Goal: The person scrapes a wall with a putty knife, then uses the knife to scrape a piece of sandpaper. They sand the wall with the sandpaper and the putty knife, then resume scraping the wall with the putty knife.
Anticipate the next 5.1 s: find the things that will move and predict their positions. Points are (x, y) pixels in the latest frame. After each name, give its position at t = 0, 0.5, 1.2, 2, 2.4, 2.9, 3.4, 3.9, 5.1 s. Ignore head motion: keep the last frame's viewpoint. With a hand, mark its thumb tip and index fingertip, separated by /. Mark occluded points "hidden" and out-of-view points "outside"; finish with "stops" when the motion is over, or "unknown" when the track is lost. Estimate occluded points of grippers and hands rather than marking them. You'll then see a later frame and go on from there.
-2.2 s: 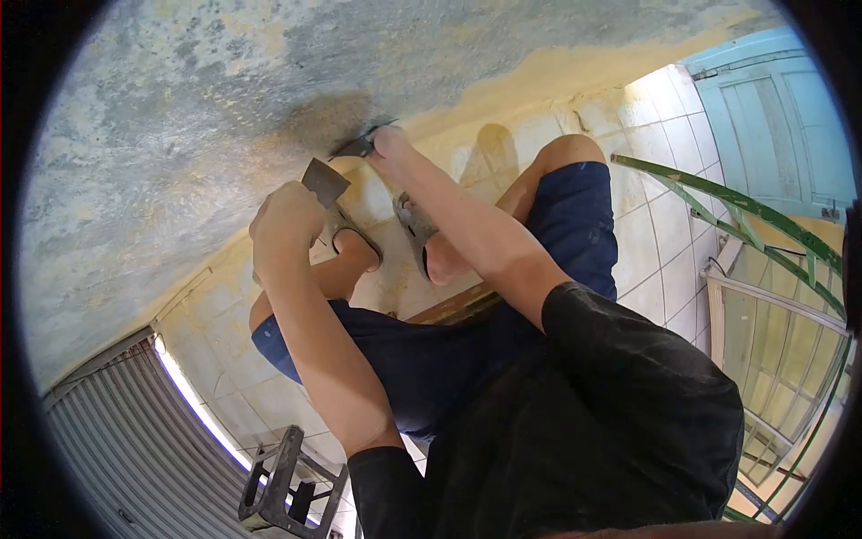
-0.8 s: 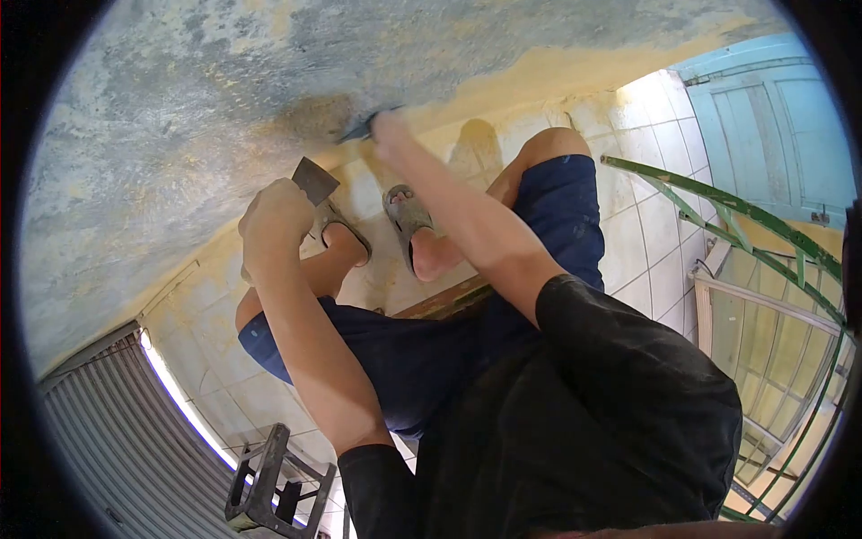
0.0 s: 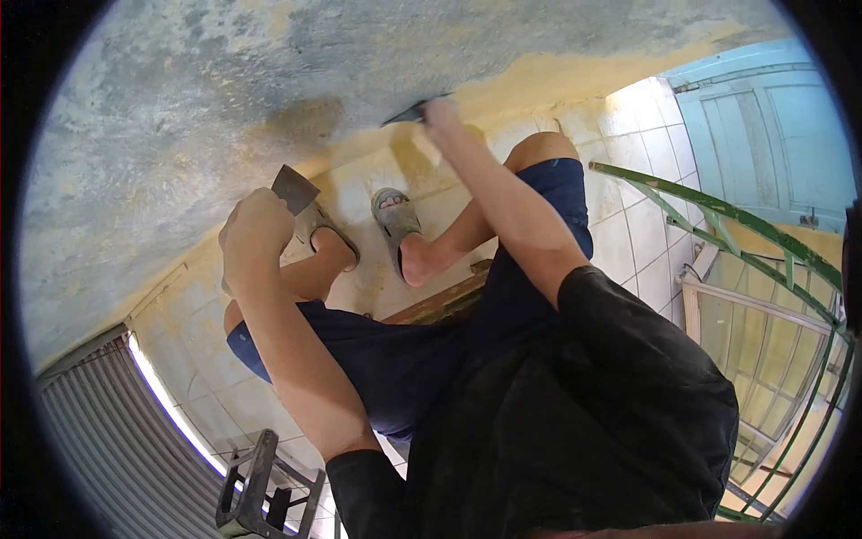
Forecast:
putty knife with pale handle: (292, 193) (292, 197) (297, 191) (299, 186) (303, 184) (300, 184) (305, 181) (303, 173) (307, 185)
flat dark rectangular scraper blade: (411, 113) (373, 117) (370, 129) (361, 136) (363, 136) (361, 140) (374, 130) (374, 131) (433, 157)
left hand: (278, 207)/(271, 216) (277, 227)/(277, 225) (288, 223)/(289, 221) (309, 240)/(295, 224) (308, 235)/(298, 222) (312, 244)/(298, 228) (307, 223)/(301, 219) (303, 206)/(304, 212) (296, 209)/(296, 208)
right hand: (410, 117)/(408, 115) (386, 106)/(378, 104) (386, 119)/(381, 107) (377, 126)/(374, 111) (376, 121)/(371, 113) (372, 127)/(366, 116) (379, 117)/(375, 109) (378, 117)/(374, 99) (441, 148)/(429, 141)

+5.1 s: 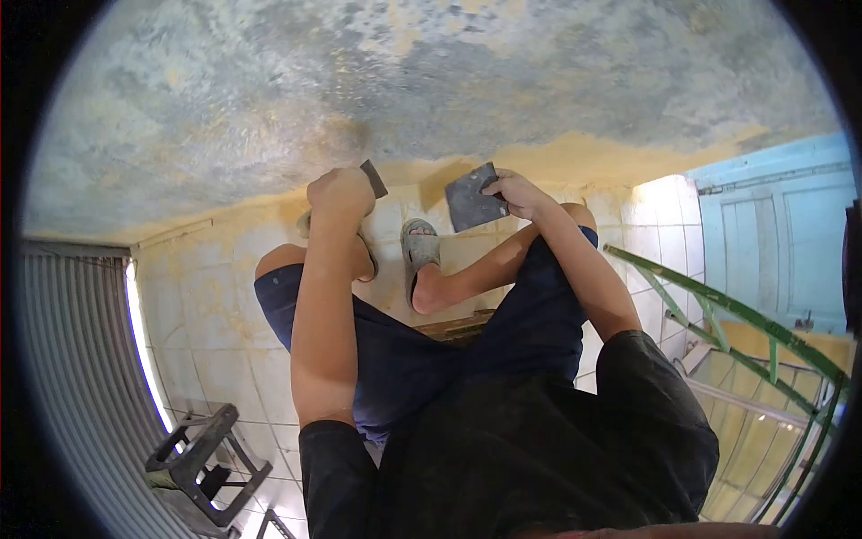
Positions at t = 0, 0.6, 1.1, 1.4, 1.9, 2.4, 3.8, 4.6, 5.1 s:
putty knife with pale handle: (370, 182) (416, 200) (425, 209) (417, 203) (413, 205) (415, 207) (436, 224) (465, 210) (478, 214)
flat dark rectangular scraper blade: (474, 198) (474, 229) (468, 233) (484, 213) (487, 218) (477, 225) (482, 199) (488, 212) (498, 215)
left hand: (355, 198)/(354, 197) (423, 217)/(387, 227) (427, 226)/(396, 230) (406, 215)/(389, 221) (391, 218)/(383, 218) (392, 222)/(387, 220) (455, 209)/(455, 195) (375, 171)/(375, 163) (167, 475)/(169, 483)
right hand: (484, 192)/(475, 184) (486, 215)/(475, 203) (472, 231)/(468, 213) (485, 214)/(491, 208) (488, 211)/(493, 209) (482, 211)/(483, 209) (498, 196)/(486, 190) (493, 208)/(481, 200) (505, 213)/(493, 203)

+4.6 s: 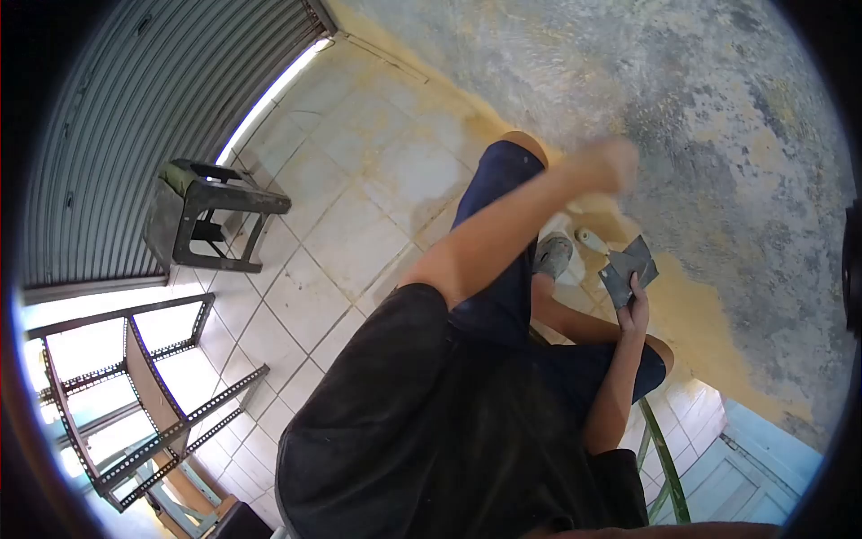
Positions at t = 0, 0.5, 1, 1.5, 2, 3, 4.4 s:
putty knife with pale handle: (617, 257) (624, 268) (630, 267) (619, 262) (639, 277) (635, 350) (655, 384)
flat dark rectangular scraper blade: (628, 274) (634, 281) (649, 280) (646, 277) (665, 296) (660, 352) (695, 356)
dark grey sandpaper sheet: (160, 226) (160, 226) (161, 224) (183, 209) (366, 129) (713, 338) (705, 334)
left hand: (617, 174)/(617, 171) (192, 178)/(184, 185) (188, 200)/(183, 211) (150, 204)/(150, 210) (351, 157)/(366, 141) (645, 343)/(652, 349) (675, 354)/(690, 351)
right hand: (635, 274)/(630, 263) (641, 283)/(637, 271) (656, 281)/(650, 270) (656, 281)/(651, 271) (676, 299)/(675, 289) (670, 354)/(687, 355) (685, 399)/(679, 394)

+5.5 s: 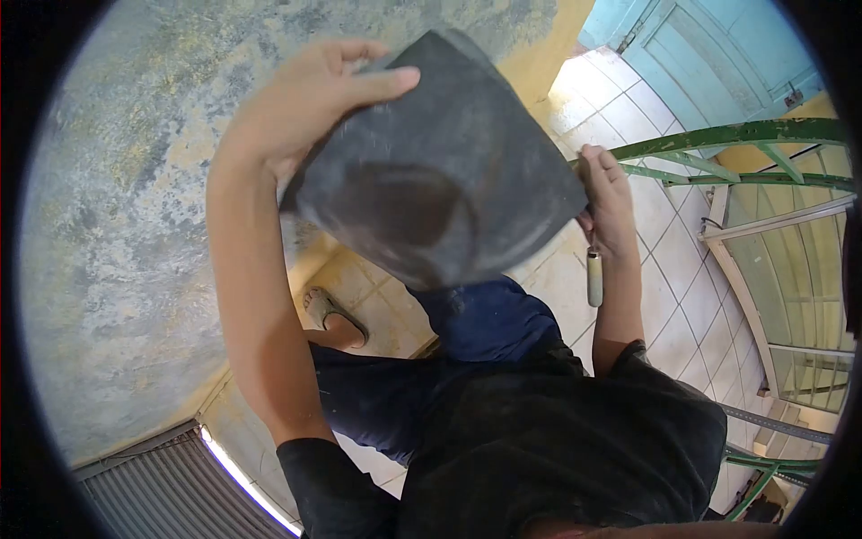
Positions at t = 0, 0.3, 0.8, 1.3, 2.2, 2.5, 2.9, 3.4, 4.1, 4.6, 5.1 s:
putty knife with pale handle: (594, 249) (557, 234) (406, 241) (385, 233) (397, 208) (397, 211) (391, 214) (403, 213) (403, 199) (403, 209) (404, 224)
flat dark rectangular scraper blade: (465, 44) (422, 169) (391, 176) (368, 186) (373, 168) (368, 178) (361, 183) (367, 185) (359, 188) (360, 187) (367, 188)
dark grey sandpaper sheet: (434, 168) (443, 283) (409, 295) (396, 304) (425, 279) (429, 284) (427, 288) (433, 291) stops
left hand: (424, 97)/(405, 89) (413, 206)/(409, 203) (372, 213)/(385, 229) (356, 217)/(379, 218) (358, 202)/(384, 199) (361, 199)/(380, 196) (350, 202)/(377, 203) (355, 205)/(381, 207) (353, 205)/(381, 212) stops
right hand: (587, 148)/(577, 165) (532, 168)/(544, 171) (411, 269)/(403, 223) (409, 253)/(378, 228) (382, 197)/(400, 175) (373, 199)/(409, 193) (366, 202)/(404, 194) (369, 191)/(409, 194) (373, 191)/(414, 196) (374, 194)/(411, 199) (372, 207)/(410, 210)

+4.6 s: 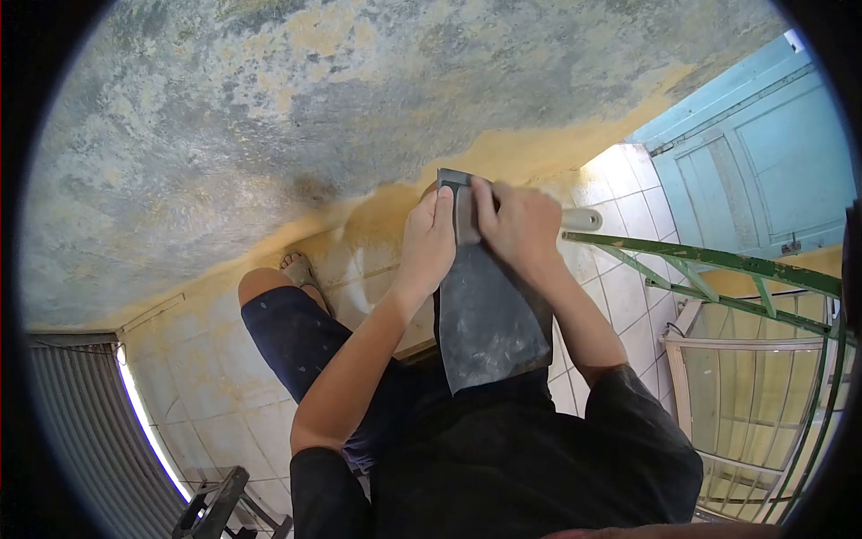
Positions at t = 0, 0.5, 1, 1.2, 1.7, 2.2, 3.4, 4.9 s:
putty knife with pale handle: (490, 216) (486, 229) (482, 228) (492, 204) (484, 216) (480, 235) stops

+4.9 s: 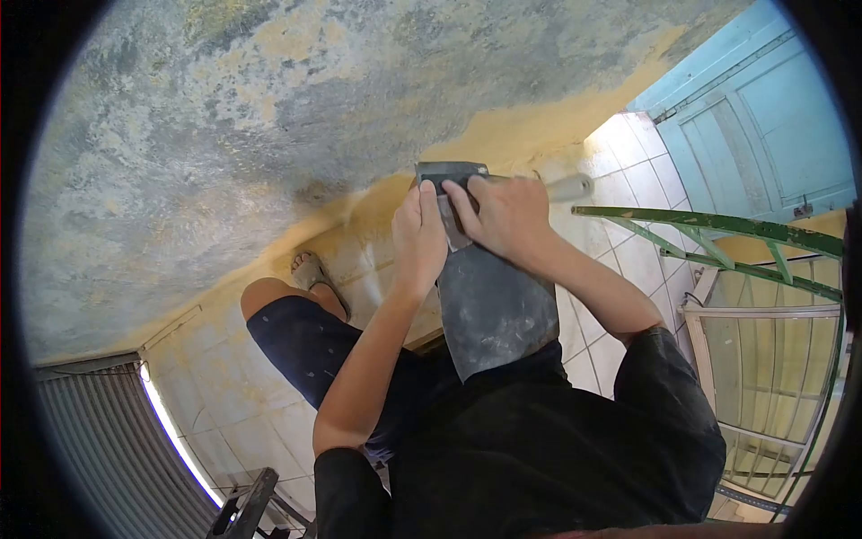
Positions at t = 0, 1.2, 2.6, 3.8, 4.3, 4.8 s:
putty knife with pale handle: (474, 214) (475, 217) (474, 198) (464, 217) (472, 188) (471, 211)
flat dark rectangular scraper blade: (450, 168) (448, 166) (433, 164) (438, 166) (422, 169) (438, 167)
right hand: (455, 183)/(485, 200) (457, 177)/(482, 194) (452, 178)/(478, 195) (442, 181)/(469, 197) (450, 164)/(476, 184) (444, 185)/(474, 201)

